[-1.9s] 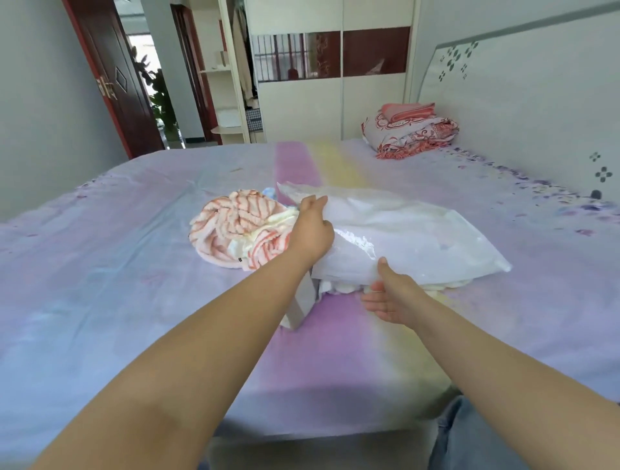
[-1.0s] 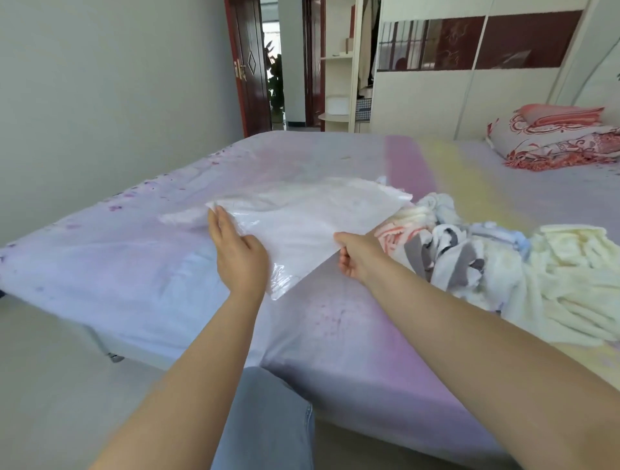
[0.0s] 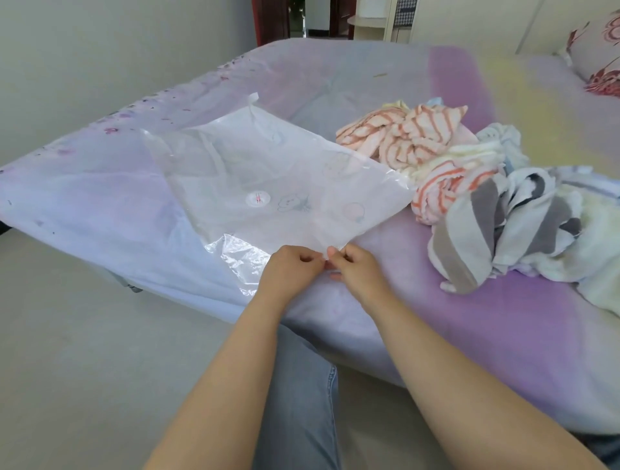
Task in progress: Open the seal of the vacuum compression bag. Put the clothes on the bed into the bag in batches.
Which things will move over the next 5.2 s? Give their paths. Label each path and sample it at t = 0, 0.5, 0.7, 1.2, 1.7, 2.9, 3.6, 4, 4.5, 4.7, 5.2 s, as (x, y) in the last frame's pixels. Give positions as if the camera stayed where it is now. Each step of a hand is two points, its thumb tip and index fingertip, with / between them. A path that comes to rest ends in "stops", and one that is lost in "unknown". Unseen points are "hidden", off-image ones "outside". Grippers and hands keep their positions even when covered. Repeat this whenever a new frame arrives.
clear plastic vacuum bag: (271, 189) (271, 186) (277, 186) (273, 165) (270, 174) (255, 194) (252, 189) (253, 190) (247, 195) stops
grey and white striped towel: (499, 225) (499, 225) (499, 225) (499, 225) (499, 225) (449, 227) (399, 239) (427, 245) (362, 251) (360, 249) (278, 217)
left hand: (321, 256)/(322, 269) (298, 226)/(298, 228) (306, 243)/(307, 243) (230, 145)/(239, 135) (240, 158)/(252, 122) (299, 227)/(315, 187) (309, 234)/(321, 192) (320, 221)/(329, 190) (315, 238)/(321, 194) (303, 253)/(321, 194) (286, 248)/(309, 189)
right hand: (330, 249)/(332, 263) (339, 261)/(347, 270) (340, 262)/(348, 257) (352, 260)/(337, 247) (353, 260)/(366, 230) (365, 235)/(392, 208) (449, 227)/(462, 184) (411, 252)/(417, 249) (367, 256)/(386, 230) (368, 289)/(386, 244) (294, 210)/(309, 189)

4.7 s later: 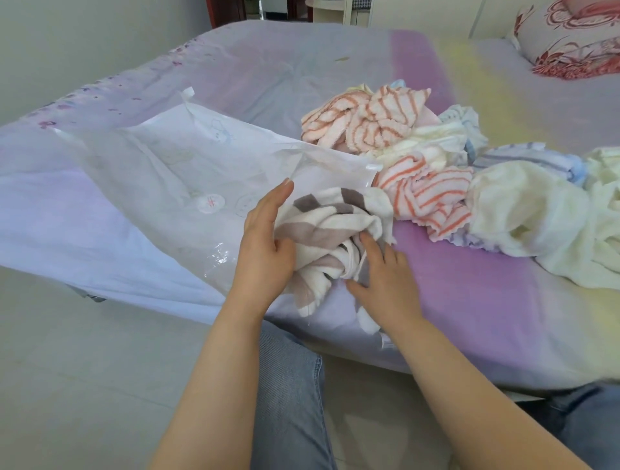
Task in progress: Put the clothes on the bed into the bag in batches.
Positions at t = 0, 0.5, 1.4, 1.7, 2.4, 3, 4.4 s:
clear plastic vacuum bag: (211, 189) (208, 184) (199, 180) (214, 183) (218, 183) (212, 185) (211, 186)
grey and white striped towel: (334, 237) (246, 210) (208, 183) stops
white towel with orange stripes: (428, 196) (428, 196) (428, 196) (418, 188) (342, 253) (308, 226) (227, 191)
left hand: (276, 246)/(291, 184) (257, 243)/(277, 178) (250, 232)/(258, 160) (273, 233)/(283, 164) (271, 235)/(274, 165) (279, 233)/(283, 170) (272, 224)/(268, 164)
right hand: (345, 277)/(360, 231) (264, 201)/(278, 179) (268, 228)/(259, 216) (393, 202)/(409, 177) (329, 226)/(332, 210) (307, 207)/(322, 174) (346, 226)/(331, 220)

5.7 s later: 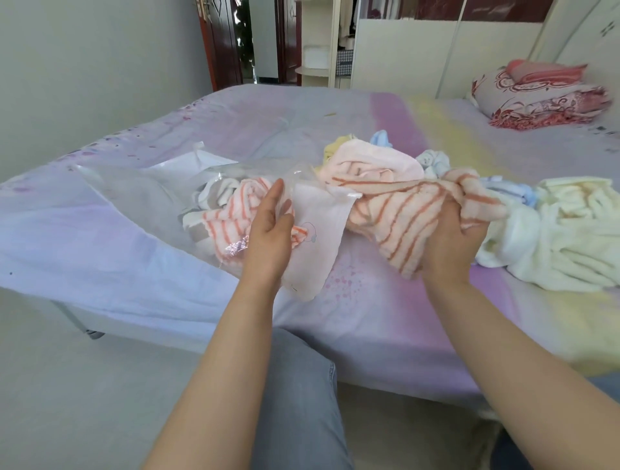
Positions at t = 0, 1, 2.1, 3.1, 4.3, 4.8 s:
clear plastic vacuum bag: (232, 213) (271, 218) (280, 209) (291, 207) (287, 218) (281, 213)
peach striped towel: (421, 213) (391, 283) (333, 229) (322, 186) stops
cream white cloth: (397, 197) (397, 197) (397, 197) (384, 215) (393, 288) (384, 279)
left hand: (285, 219)/(281, 181) (328, 191)/(301, 165) (311, 238)/(305, 185) (341, 221)/(319, 185) (328, 237)/(321, 199) (318, 248)/(310, 203)
right hand: (451, 197)/(461, 179) (350, 265)/(357, 240) (313, 275)/(307, 265) (384, 229)/(393, 208) (373, 312)/(363, 300) (359, 268)/(364, 251)

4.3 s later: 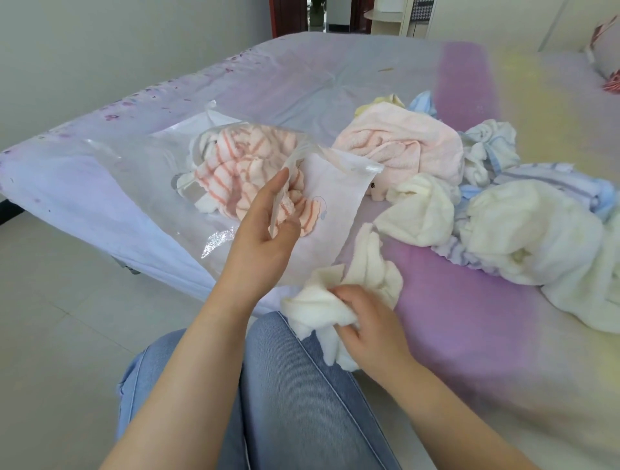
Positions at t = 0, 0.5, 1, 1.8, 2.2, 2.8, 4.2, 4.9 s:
clear plastic vacuum bag: (242, 194) (235, 187) (235, 192) (243, 192) (242, 195) (239, 194) (229, 197) (233, 194)
cream white cloth: (344, 296) (327, 284) (285, 227) (196, 199) stops
small cream white cloth: (419, 210) (419, 210) (419, 210) (419, 210) (419, 204) (371, 216) (289, 232) (282, 195)
left hand: (291, 221)/(288, 174) (279, 232)/(273, 179) (268, 249)/(263, 183) (254, 216)/(261, 229) (250, 223)/(255, 240) (253, 220)/(258, 237) (238, 223)/(250, 239) (254, 214)/(265, 236)
right hand: (335, 313)/(330, 297) (327, 261)/(338, 242) (295, 249)/(320, 208) (350, 234)/(337, 226) (392, 233)/(410, 203) (389, 202)/(387, 179) (291, 270)/(303, 239) (363, 225)/(359, 216)

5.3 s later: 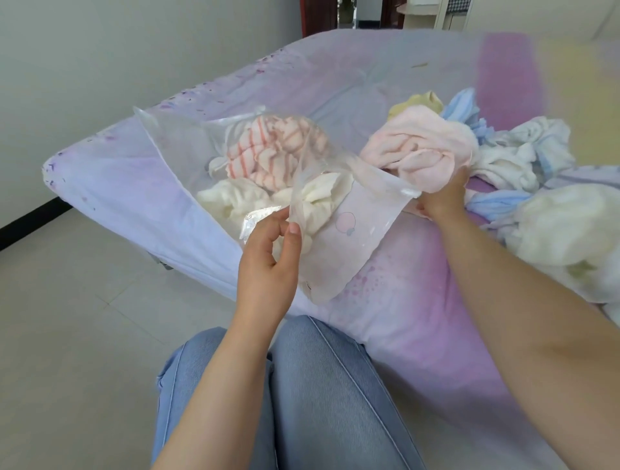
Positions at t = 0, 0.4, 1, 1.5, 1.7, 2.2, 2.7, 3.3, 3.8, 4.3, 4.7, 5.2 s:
clear plastic vacuum bag: (276, 194) (277, 193) (268, 198) (257, 193) (261, 190) (258, 201) (261, 203) (270, 199) (272, 202) (264, 187) (271, 193) (250, 202)
pale pink towel: (421, 150) (418, 159) (383, 285) (401, 217) (398, 222) (377, 247) (362, 260) (339, 227) (308, 237) (275, 175) (280, 217) (280, 217)
left hand: (294, 223)/(303, 240) (300, 221)/(312, 229) (291, 212)/(303, 230) (284, 206)/(295, 228) (292, 204)/(306, 222) (300, 222)/(309, 240) (296, 228)/(307, 240) (298, 228)/(305, 247) (287, 224)/(286, 250) (258, 192)/(261, 224) (293, 223)/(298, 235) (305, 234)/(302, 265)
right hand: (414, 186)/(458, 167) (440, 205)/(443, 201) (413, 271)/(415, 262) (411, 229)/(412, 223) (414, 232)/(417, 234) (344, 240)/(375, 227) (408, 264)/(437, 235) (306, 245)/(328, 205) (334, 259)/(334, 234) (273, 215)/(272, 188) (347, 248)/(339, 240) (341, 222)/(334, 190)

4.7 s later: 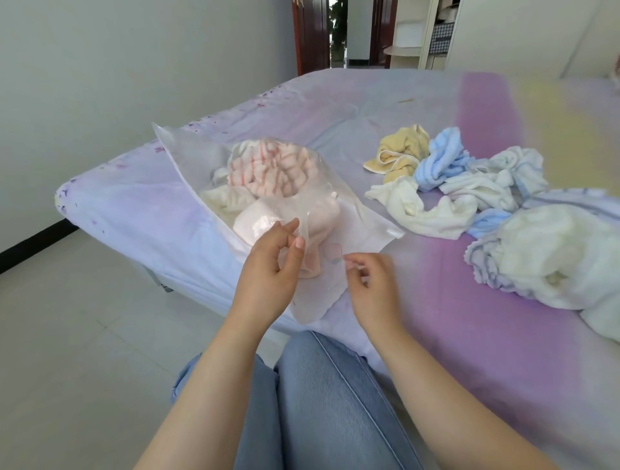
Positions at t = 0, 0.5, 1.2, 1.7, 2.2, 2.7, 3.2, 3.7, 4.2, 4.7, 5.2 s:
clear plastic vacuum bag: (281, 213) (260, 222) (197, 268) (182, 258) (207, 280) (232, 334) (229, 343) (270, 363) (292, 370) (285, 366) (271, 391)
long white cloth: (422, 208) (422, 208) (422, 208) (422, 208) (422, 208) (422, 208) (422, 208) (422, 208) (416, 204) (336, 220) (275, 303)
left hand: (300, 239)/(305, 250) (312, 249)/(309, 276) (198, 254)/(166, 242) (57, 239)/(78, 281) (133, 233)/(146, 266) (177, 314)/(200, 328) (149, 321)/(146, 342) (224, 338)/(216, 367) (252, 334)/(241, 354) (239, 331)/(231, 320) (207, 337)/(201, 329)
right hand: (348, 263)/(340, 256) (341, 240)/(334, 211) (225, 252)/(189, 232) (241, 169)/(219, 161) (271, 209)/(239, 192) (274, 312)/(277, 269) (285, 292)/(280, 274) (332, 300)/(313, 281) (387, 229)/(394, 221) (318, 231)/(327, 220) (252, 371)/(264, 365)

